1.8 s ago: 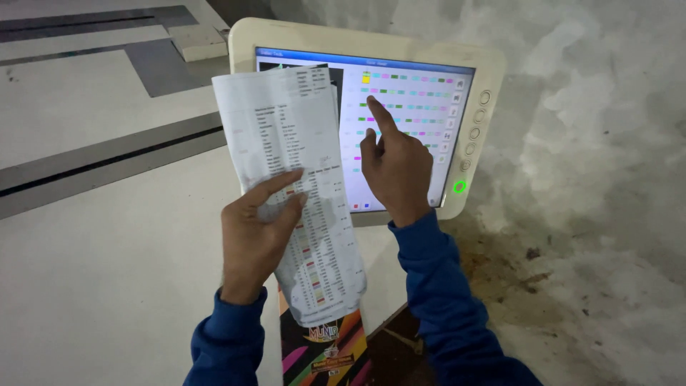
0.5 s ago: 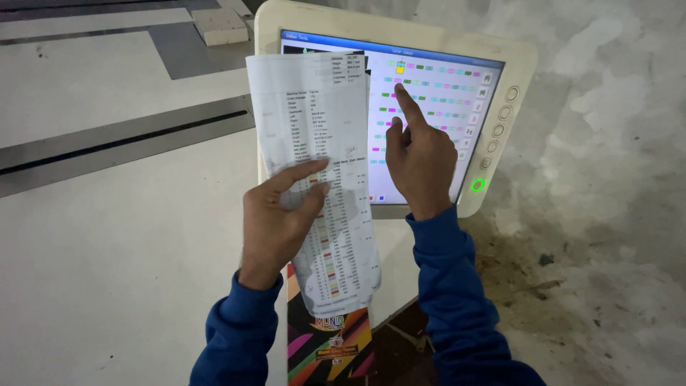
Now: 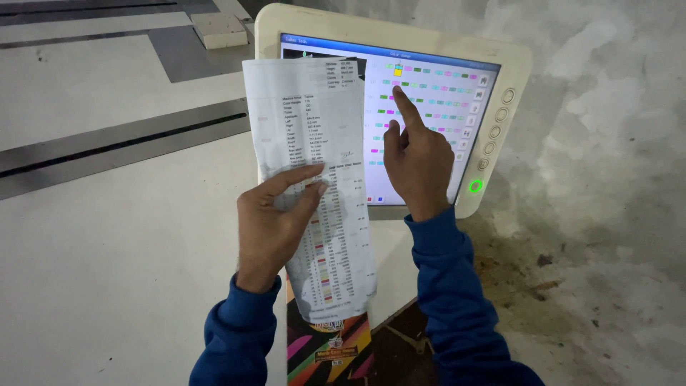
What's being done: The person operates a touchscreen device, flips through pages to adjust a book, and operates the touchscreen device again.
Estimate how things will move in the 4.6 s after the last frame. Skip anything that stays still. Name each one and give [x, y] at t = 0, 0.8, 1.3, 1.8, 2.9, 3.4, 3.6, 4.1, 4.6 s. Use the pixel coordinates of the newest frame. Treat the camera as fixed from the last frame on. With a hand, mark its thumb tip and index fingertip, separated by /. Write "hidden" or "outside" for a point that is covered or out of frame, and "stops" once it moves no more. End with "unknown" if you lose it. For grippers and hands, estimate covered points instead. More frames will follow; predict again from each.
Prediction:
right hand: [396, 127]/[396, 92] [398, 127]/[398, 92] [398, 128]/[398, 92] [399, 129]/[398, 93] [400, 134]/[402, 100] [418, 117]/[412, 95] [426, 104]/[417, 80] [417, 114]/[410, 92] [407, 127]/[401, 105]

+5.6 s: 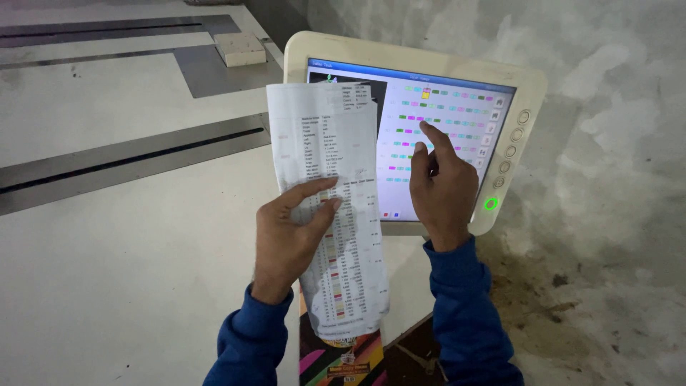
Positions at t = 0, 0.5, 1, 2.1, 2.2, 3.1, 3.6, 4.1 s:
right hand: [425, 148]/[420, 129] [438, 126]/[439, 101] [425, 151]/[427, 125] [430, 150]/[419, 137] [427, 150]/[413, 135] [455, 129]/[444, 112] [443, 143]/[428, 133] [362, 228]/[349, 206]

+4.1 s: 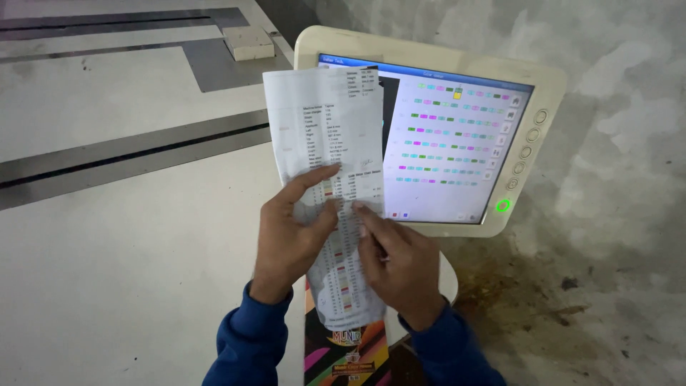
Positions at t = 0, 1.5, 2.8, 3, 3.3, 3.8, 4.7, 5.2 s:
folded printed paper sheets: [331, 195] [346, 163] [348, 158] stops
left hand: [334, 203]/[338, 168] [349, 174]/[356, 154] [353, 170]/[358, 142] [353, 169]/[358, 138] [352, 168]/[359, 139] [350, 169]/[356, 140] [352, 171]/[358, 132] [355, 167]/[363, 131]
right hand: [367, 227]/[354, 205] [370, 204]/[370, 175] [370, 201]/[372, 168] [370, 201]/[374, 167] [370, 201]/[374, 166] [375, 199]/[378, 168] [472, 134]/[469, 112] [429, 168]/[418, 149]

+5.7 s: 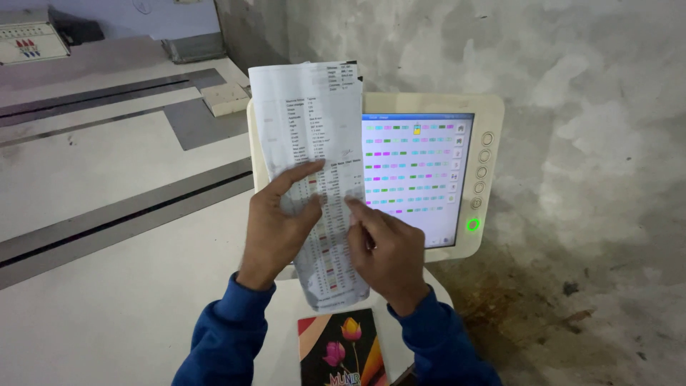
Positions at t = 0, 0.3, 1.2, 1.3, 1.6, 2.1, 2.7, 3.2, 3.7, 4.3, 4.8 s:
right hand: [357, 218]/[345, 201] [351, 217]/[342, 200] [426, 161]/[430, 139] [424, 159]/[425, 136] [392, 193]/[382, 182] [350, 227]/[343, 204] [437, 162]/[441, 139] [408, 185]/[406, 162] [342, 232]/[335, 197] [334, 234]/[330, 194] [335, 235]/[331, 194]

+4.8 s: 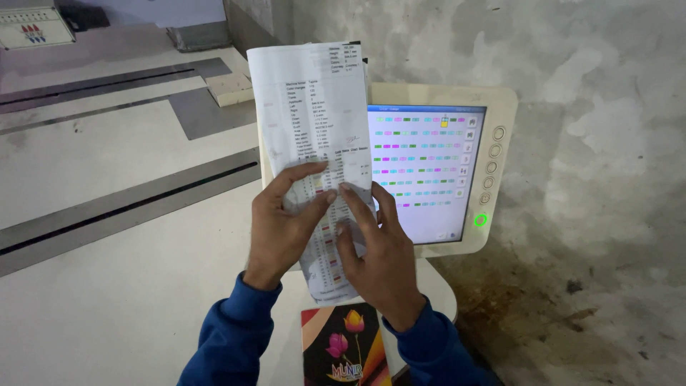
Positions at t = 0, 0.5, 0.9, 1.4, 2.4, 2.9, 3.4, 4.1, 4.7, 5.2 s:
folded printed paper sheets: [319, 175] [310, 174] [310, 173] [315, 175] [339, 186] [340, 187] [337, 189] stops
left hand: [330, 194]/[325, 161] [323, 195]/[315, 161] [321, 191]/[314, 159] [326, 191]/[323, 160] [348, 204]/[347, 171] [347, 203]/[345, 181] [342, 205]/[342, 181] [340, 206]/[340, 185] stops
right hand: [342, 227]/[339, 185] [362, 215]/[364, 182] [455, 153]/[463, 129] [447, 150]/[453, 128] [447, 148]/[451, 126] [375, 224]/[370, 206] [358, 237]/[359, 209] stops

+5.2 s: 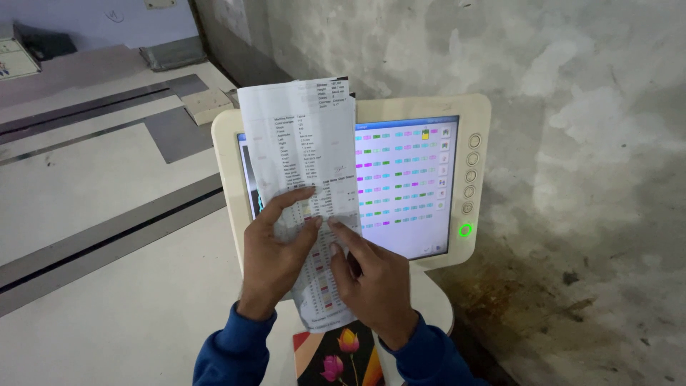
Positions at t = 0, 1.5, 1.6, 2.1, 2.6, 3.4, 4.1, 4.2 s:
folded printed paper sheets: [308, 205] [311, 198] [312, 198] [295, 203] [275, 205] [274, 207] [280, 202] [282, 201]
left hand: [315, 221]/[313, 199] [324, 221]/[316, 183] [325, 221]/[316, 182] [307, 227]/[294, 181] [291, 232]/[276, 194] [291, 231]/[278, 194] [296, 228]/[280, 196] [297, 228]/[281, 196]
right hand: [335, 250]/[334, 222] [357, 233]/[361, 206] [362, 231]/[363, 205] [405, 191]/[406, 163] [415, 162]/[426, 131] [341, 188]/[344, 159] [317, 252]/[315, 231] [316, 253]/[312, 230]

